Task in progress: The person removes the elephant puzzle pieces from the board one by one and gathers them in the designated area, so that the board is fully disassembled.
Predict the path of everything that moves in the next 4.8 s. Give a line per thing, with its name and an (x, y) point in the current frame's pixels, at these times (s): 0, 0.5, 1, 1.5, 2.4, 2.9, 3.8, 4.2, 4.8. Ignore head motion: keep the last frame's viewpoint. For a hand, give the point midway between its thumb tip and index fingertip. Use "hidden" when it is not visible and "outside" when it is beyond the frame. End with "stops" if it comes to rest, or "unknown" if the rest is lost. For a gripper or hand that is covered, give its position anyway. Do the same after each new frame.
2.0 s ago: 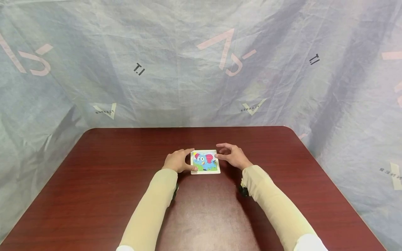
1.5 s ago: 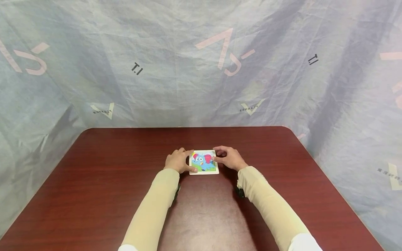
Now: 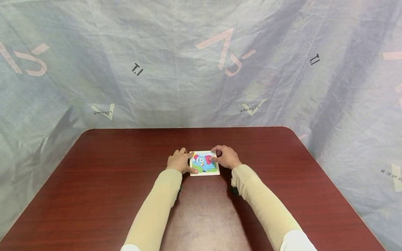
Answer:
white and pink corner puzzle piece: (211, 155) (211, 156) (211, 155) (211, 155) (212, 155) (215, 153) (227, 155) stops
right hand: (214, 156) (214, 156) (213, 156) (213, 156) (217, 154) (220, 151) (231, 151) (228, 155) (228, 158)

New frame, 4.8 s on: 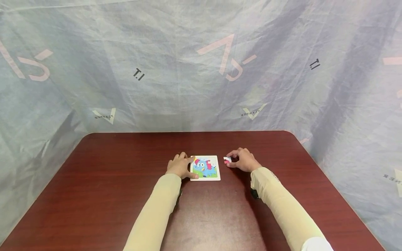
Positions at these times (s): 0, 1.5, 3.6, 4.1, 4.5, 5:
right hand: (229, 162) (225, 159) (210, 167) stops

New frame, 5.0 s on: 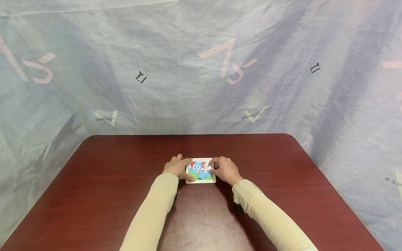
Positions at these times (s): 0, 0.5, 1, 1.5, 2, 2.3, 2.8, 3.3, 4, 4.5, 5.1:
pink, white and blue edge puzzle piece: (207, 168) (207, 168) (207, 168) (207, 168) (208, 168) (208, 168) (208, 168) (211, 161) (229, 159) (237, 161) (237, 163)
right hand: (211, 170) (211, 169) (211, 170) (211, 169) (212, 169) (213, 168) (214, 166) (217, 161) (235, 158) (244, 160) (242, 162)

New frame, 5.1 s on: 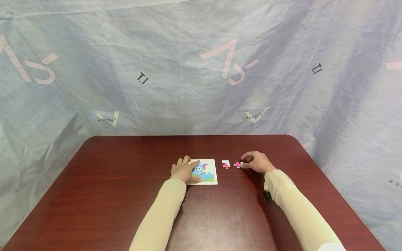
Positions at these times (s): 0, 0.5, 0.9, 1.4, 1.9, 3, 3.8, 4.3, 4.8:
right hand: (244, 163) (243, 165) (242, 163) (230, 165) (217, 171) (213, 174) (215, 178) stops

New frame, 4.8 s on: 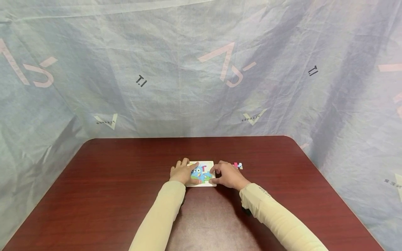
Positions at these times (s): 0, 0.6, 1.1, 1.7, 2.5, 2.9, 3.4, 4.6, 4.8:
blue and green corner puzzle piece: (209, 177) (209, 176) (212, 171) (225, 166) (248, 164) stops
right hand: (213, 178) (212, 178) (217, 174) (230, 168) (251, 165) (255, 167) (253, 167) (227, 163) (220, 163)

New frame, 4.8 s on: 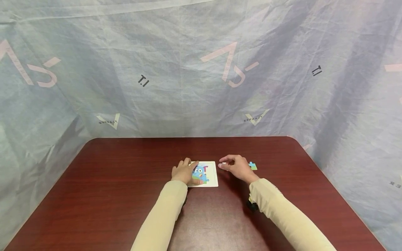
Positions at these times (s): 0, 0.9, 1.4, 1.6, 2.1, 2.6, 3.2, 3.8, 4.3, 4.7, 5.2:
pale blue and white edge puzzle piece: (203, 167) (203, 167) (203, 167) (203, 167) (203, 166) (203, 166) (203, 165) (204, 164) (205, 163) (207, 164) (215, 165)
right hand: (222, 164) (209, 169) (208, 169) (208, 169) (208, 168) (209, 166) (206, 167) (207, 165) (208, 164) (211, 166) (219, 166)

